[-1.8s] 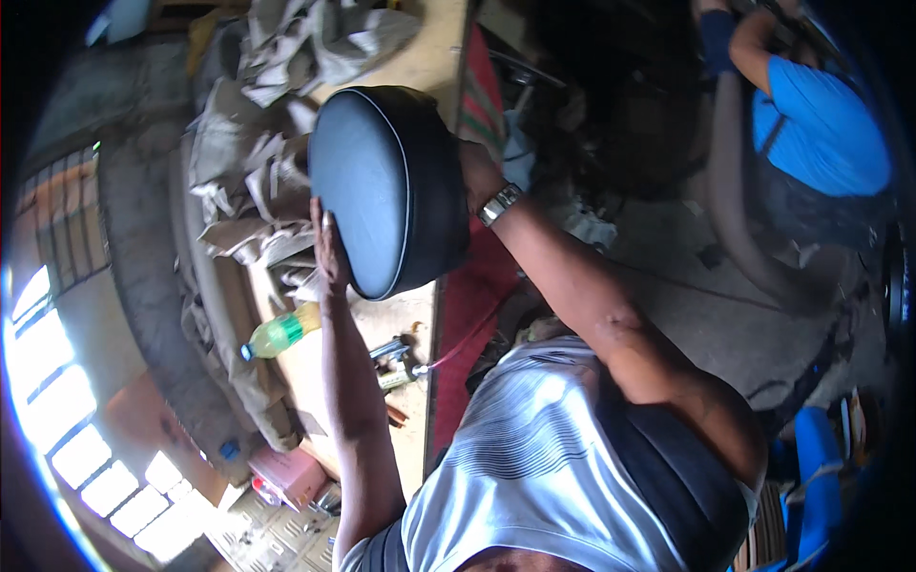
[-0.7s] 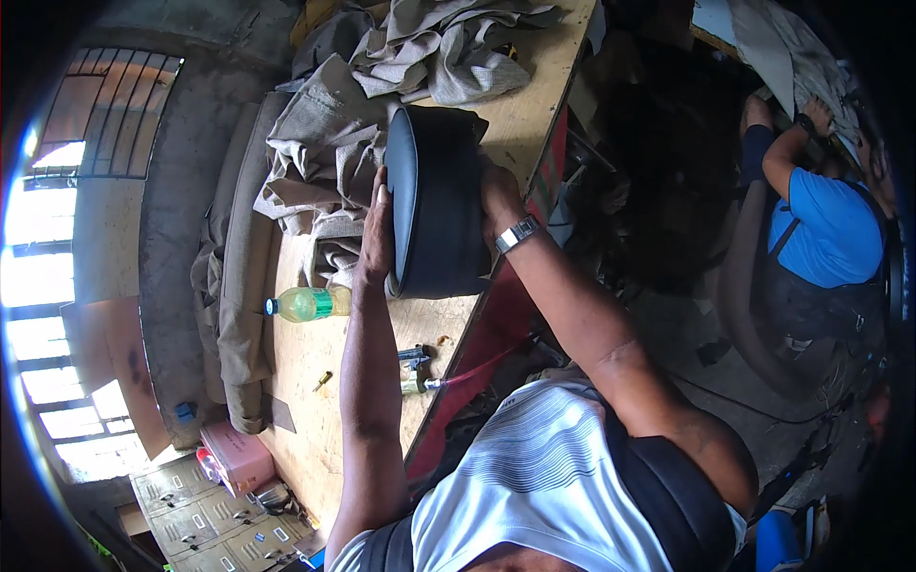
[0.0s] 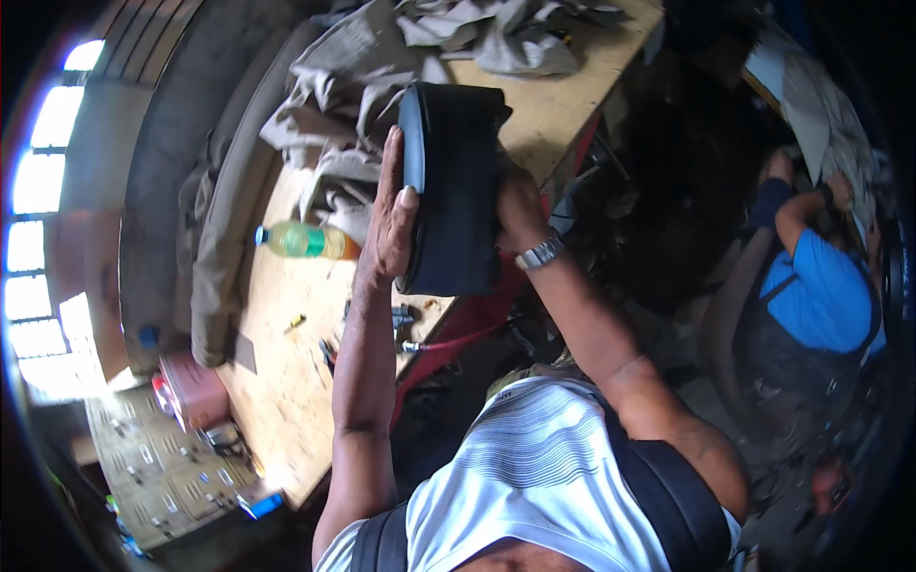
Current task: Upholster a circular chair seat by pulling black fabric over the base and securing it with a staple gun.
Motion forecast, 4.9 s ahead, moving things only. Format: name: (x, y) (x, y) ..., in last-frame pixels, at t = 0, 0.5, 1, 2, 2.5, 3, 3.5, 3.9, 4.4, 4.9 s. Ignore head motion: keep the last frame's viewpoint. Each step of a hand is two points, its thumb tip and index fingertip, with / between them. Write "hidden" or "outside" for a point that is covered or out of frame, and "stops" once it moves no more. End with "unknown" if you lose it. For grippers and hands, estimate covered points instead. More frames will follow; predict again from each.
round black upholstered chair seat: (452, 189) (287, 397) (295, 501) (294, 436) (295, 424) (298, 425) stops
green pneumatic staple gun: (401, 329) (401, 329) (401, 329) (401, 329) (401, 329) (401, 329) (375, 318) (384, 309) (371, 333) (348, 418)
left hand: (407, 193)/(395, 135) (329, 487)/(246, 433) (324, 527)/(305, 513) (331, 461)/(306, 470) (332, 440)/(310, 426) (325, 424)/(320, 414) (321, 423)/(318, 413) stops
right hand: (494, 146)/(466, 155) (353, 355)/(323, 323) (261, 499)/(284, 494) (315, 453)/(320, 440) (307, 429)/(308, 419) (292, 419)/(293, 409) (377, 330)/(375, 305) (393, 331)/(388, 302) (377, 354)/(377, 329) (356, 440)/(359, 428)

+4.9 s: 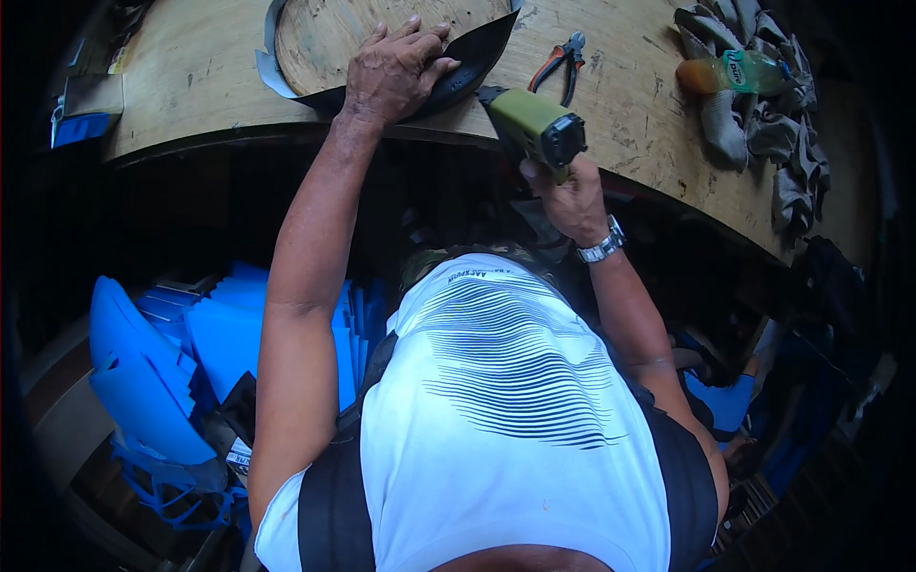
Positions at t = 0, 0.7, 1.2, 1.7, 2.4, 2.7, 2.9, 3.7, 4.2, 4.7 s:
round black upholstered chair seat: (386, 36) (387, 39) (390, 36) (391, 29) (394, 25) (396, 31) (393, 30) outside outside outside
green pneumatic staple gun: (532, 129) (504, 124) (492, 130) (566, 170) (598, 126) (585, 106) (578, 96) (643, 114) stops
left hand: (450, 61)/(442, 41) (461, 66)/(449, 41) (461, 66)/(448, 44) (458, 63)/(446, 40) (470, 46)/(455, 33) (468, 39)/(461, 20) (469, 38)/(462, 18) outside outside (461, 14)/(448, 10)
right hand: (521, 166)/(530, 155) (493, 157)/(507, 148) (478, 164)/(498, 161) (545, 207)/(559, 190) (587, 167)/(590, 156) (581, 149)/(581, 136) (575, 139)/(574, 126) (639, 142)/(652, 112) (632, 143)/(649, 112) (626, 142)/(646, 108)

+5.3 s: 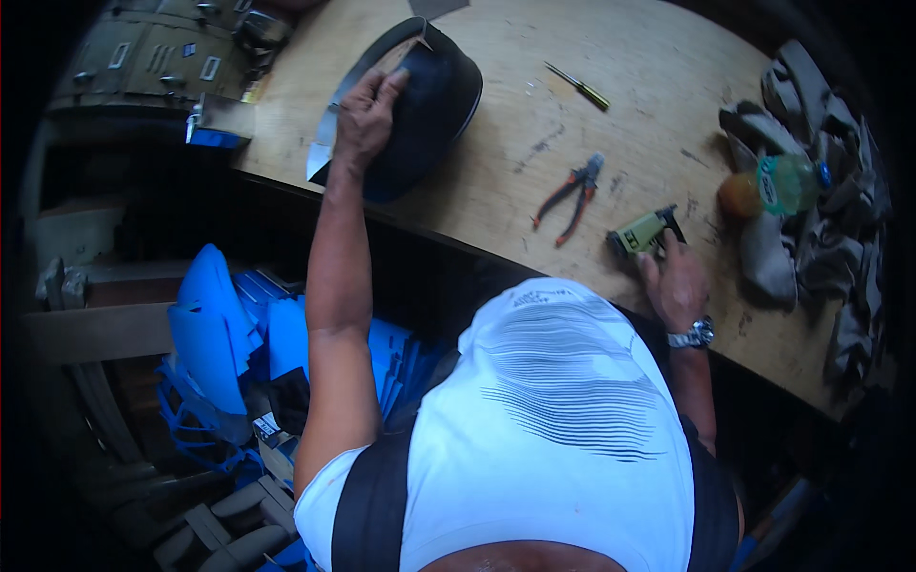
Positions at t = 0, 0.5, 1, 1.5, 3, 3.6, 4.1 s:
round black upholstered chair seat: (401, 109) (346, 82) (383, 108) (382, 107) (417, 102) (412, 101) (420, 134)
green pneumatic staple gun: (648, 240) (658, 260) stops
left hand: (400, 76)/(398, 89) (316, 38)/(335, 38) (326, 64)/(373, 50) (345, 48)/(369, 46) (388, 19)/(406, 29) (437, 32)/(442, 40) (498, 123)/(477, 129)
right hand: (643, 256)/(670, 226) (436, 65)/(441, 55) (428, 15)/(425, 21) (441, 20)/(449, 19) (574, 176)/(601, 157) (492, 110)/(449, 101) (635, 274)/(667, 256)

